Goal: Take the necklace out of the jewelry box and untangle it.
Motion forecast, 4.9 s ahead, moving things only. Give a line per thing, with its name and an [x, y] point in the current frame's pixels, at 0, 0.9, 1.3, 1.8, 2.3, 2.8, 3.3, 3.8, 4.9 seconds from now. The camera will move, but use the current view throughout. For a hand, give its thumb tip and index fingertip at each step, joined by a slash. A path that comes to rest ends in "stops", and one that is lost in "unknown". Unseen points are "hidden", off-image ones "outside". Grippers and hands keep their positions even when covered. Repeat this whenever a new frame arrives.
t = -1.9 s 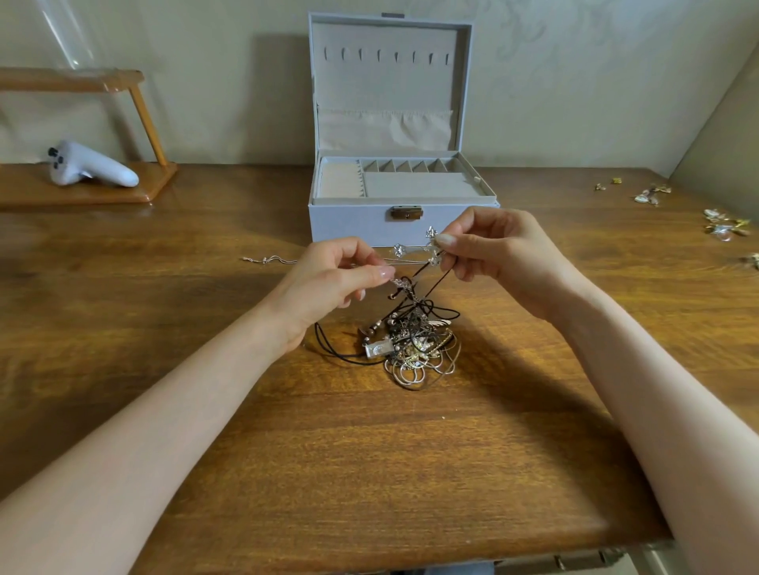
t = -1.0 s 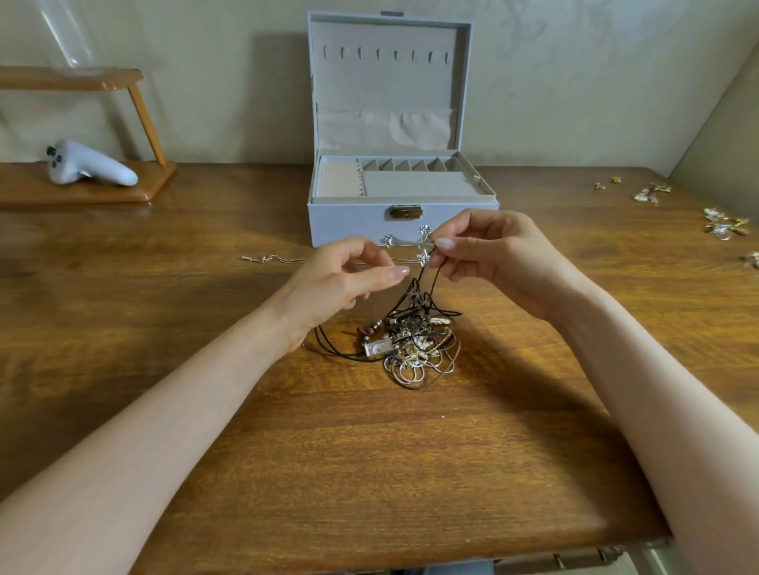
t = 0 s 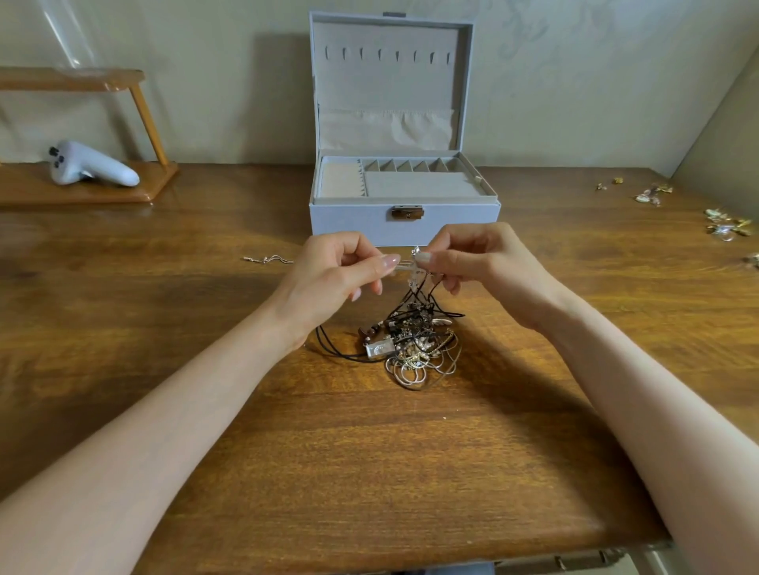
silver chain necklace with cross pendant: [413, 266] [413, 272] [407, 253] [422, 253] [345, 244] [332, 230] [343, 280] [384, 279] [372, 258]
left hand: [400, 257]/[388, 274] [398, 258]/[388, 276] [382, 245]/[381, 266] [428, 273]/[422, 269] [352, 214]/[363, 235] [330, 191]/[365, 210] [359, 223]/[385, 244] [436, 284]/[436, 257] [381, 243]/[387, 248]
right hand: [417, 263]/[425, 272] [433, 237]/[445, 247] [438, 222]/[431, 246] [429, 245]/[432, 252] [427, 259]/[420, 247] [411, 314]/[401, 305] [424, 257]/[418, 279] [420, 261]/[407, 260] [410, 298]/[410, 295]

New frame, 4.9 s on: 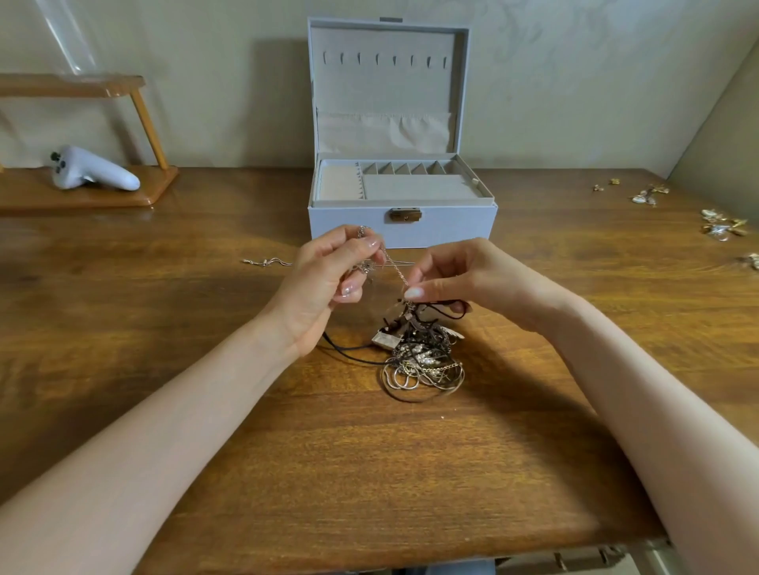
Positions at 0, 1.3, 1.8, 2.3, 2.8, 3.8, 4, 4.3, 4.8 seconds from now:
left hand: [378, 245]/[384, 250] [413, 290]/[418, 250] [426, 282]/[409, 275] [421, 278]/[411, 282] [400, 263]/[394, 266] [410, 277]/[409, 272] [411, 282]/[411, 277] [405, 274]/[407, 275] [403, 269]/[405, 278]
right hand: [407, 299]/[408, 296] [426, 274]/[423, 273] [428, 262]/[428, 264] [425, 263]/[431, 263] [426, 265]/[432, 266] [420, 271]/[420, 267] [420, 266]/[425, 262] [410, 289]/[410, 265] [409, 295]/[403, 254]

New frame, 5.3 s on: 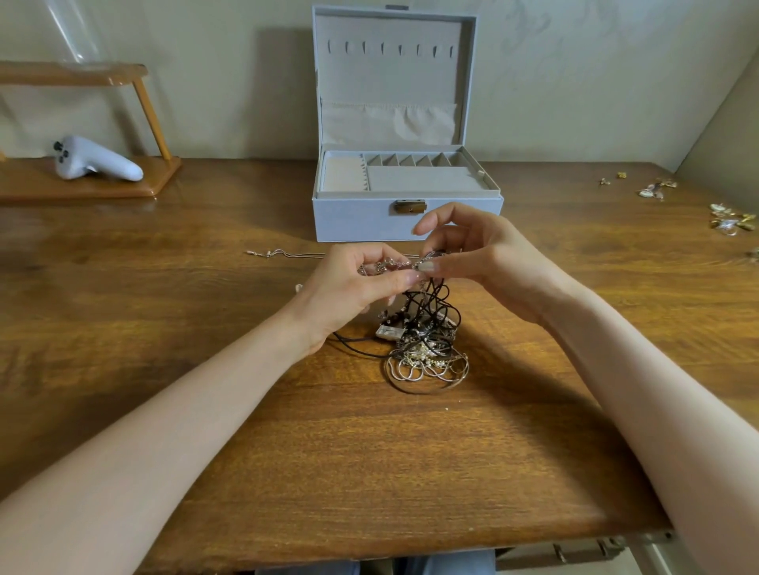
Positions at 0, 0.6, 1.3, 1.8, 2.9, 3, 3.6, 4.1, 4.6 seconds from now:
silver chain necklace with cross pendant: [384, 266] [384, 267] [378, 257] [385, 262] [377, 228] [374, 227] [387, 269] stops
left hand: [421, 273]/[417, 273] [415, 276]/[415, 275] [405, 263]/[404, 270] [399, 245]/[394, 256] [356, 219]/[355, 212] [333, 215]/[334, 210] [285, 261]/[285, 257] [290, 263]/[275, 260] [285, 259]/[270, 259]
right hand: [421, 274]/[418, 237] [434, 270]/[421, 242] [433, 259]/[435, 273] [436, 259]/[421, 274] [450, 240]/[448, 236] [455, 241]/[453, 236] [505, 252]/[505, 248] [521, 270]/[528, 267] [524, 271]/[537, 266]

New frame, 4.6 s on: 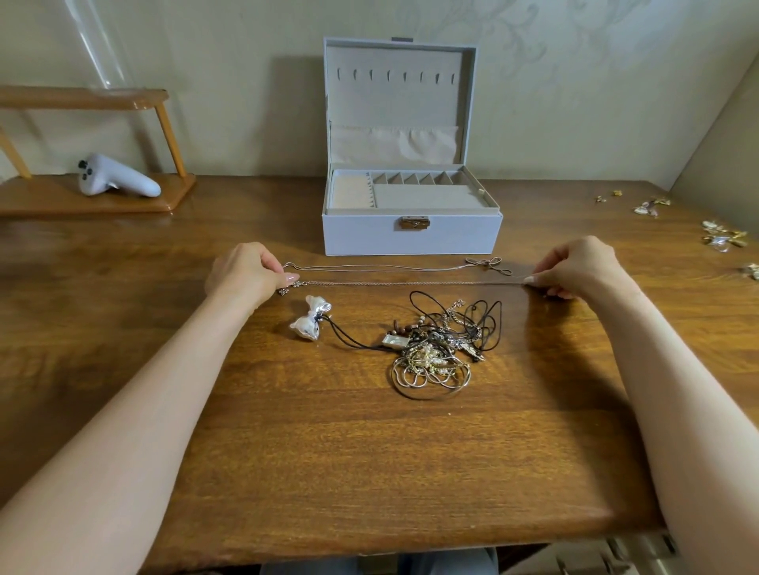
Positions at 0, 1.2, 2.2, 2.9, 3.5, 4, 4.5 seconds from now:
tangled bunch of necklaces: [435, 349] [435, 375] stops
silver chain necklace with cross pendant: [395, 283] [290, 285] stops
black cord necklace with rectangular pendant: [395, 341] [406, 346] [392, 333] [390, 314] [400, 293] [389, 242] [420, 250]
left hand: [295, 271]/[281, 272] [403, 365]/[391, 329] [408, 306]/[411, 308] [400, 270]/[397, 292] [411, 274]/[403, 293] [334, 225]/[344, 237] [401, 258]/[398, 256]
right hand: [523, 284]/[535, 279] [412, 347]/[404, 334] [406, 299]/[405, 286] [412, 302]/[421, 298] [419, 272]/[422, 265] [444, 265]/[439, 288] [463, 225]/[452, 246]

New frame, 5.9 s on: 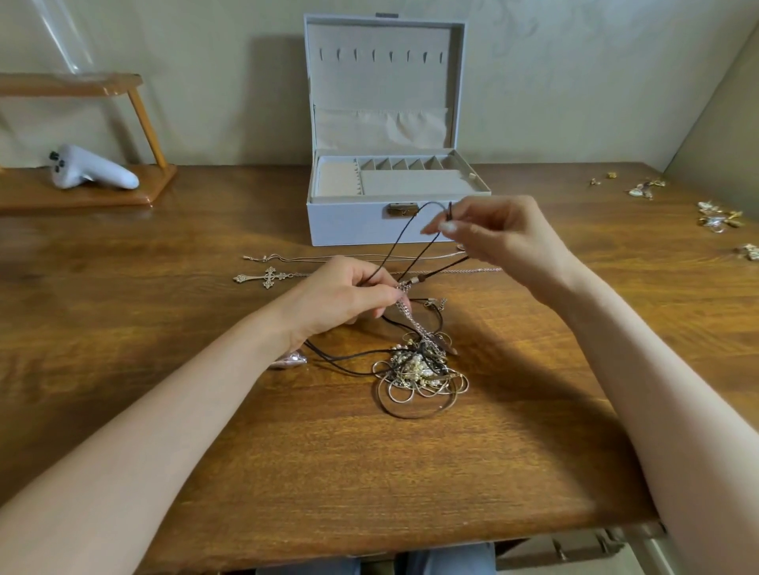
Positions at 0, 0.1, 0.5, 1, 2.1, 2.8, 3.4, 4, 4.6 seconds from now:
black cord necklace with rectangular pendant: [409, 245] [411, 248] [409, 248] [399, 239] [400, 233] [404, 238] [399, 266] [385, 292] [373, 292]
left hand: [406, 291]/[409, 316] [400, 290]/[409, 306] [395, 292]/[407, 315] [410, 289]/[417, 279] [401, 248]/[395, 274] [399, 265]/[401, 276] [310, 269]/[302, 270] [290, 298]/[285, 290] [325, 343]/[324, 325]
right hand: [438, 226]/[428, 231] [421, 270]/[420, 268] [428, 265]/[442, 277] [427, 260]/[436, 273] [422, 249]/[426, 261] [433, 223]/[423, 238] [494, 259]/[501, 258] [499, 289]/[511, 282] [424, 322]/[407, 314]

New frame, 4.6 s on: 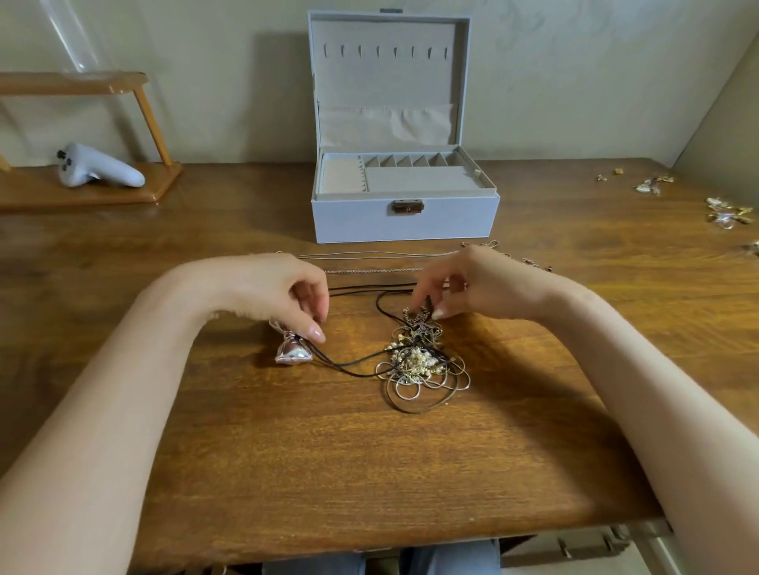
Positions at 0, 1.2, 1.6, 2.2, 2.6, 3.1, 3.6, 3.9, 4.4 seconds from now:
tangled bunch of necklaces: [416, 360] [410, 387] [408, 394] [405, 398] [405, 394] [405, 399] [396, 407] stops
left hand: [330, 340]/[328, 322] [405, 370]/[408, 351] [392, 383]/[389, 365] [430, 381]/[407, 363] [404, 348]/[403, 346] [422, 372]/[416, 350] [431, 378]/[433, 347] [432, 379]/[432, 365] [407, 373]/[416, 342]
right hand: [429, 319]/[412, 310] [432, 365]/[430, 357] [435, 349]/[442, 338] [430, 373]/[424, 362] [426, 353]/[420, 345] [424, 354]/[429, 343] [428, 262]/[443, 263] [436, 292]/[441, 282] [428, 398]/[423, 382]

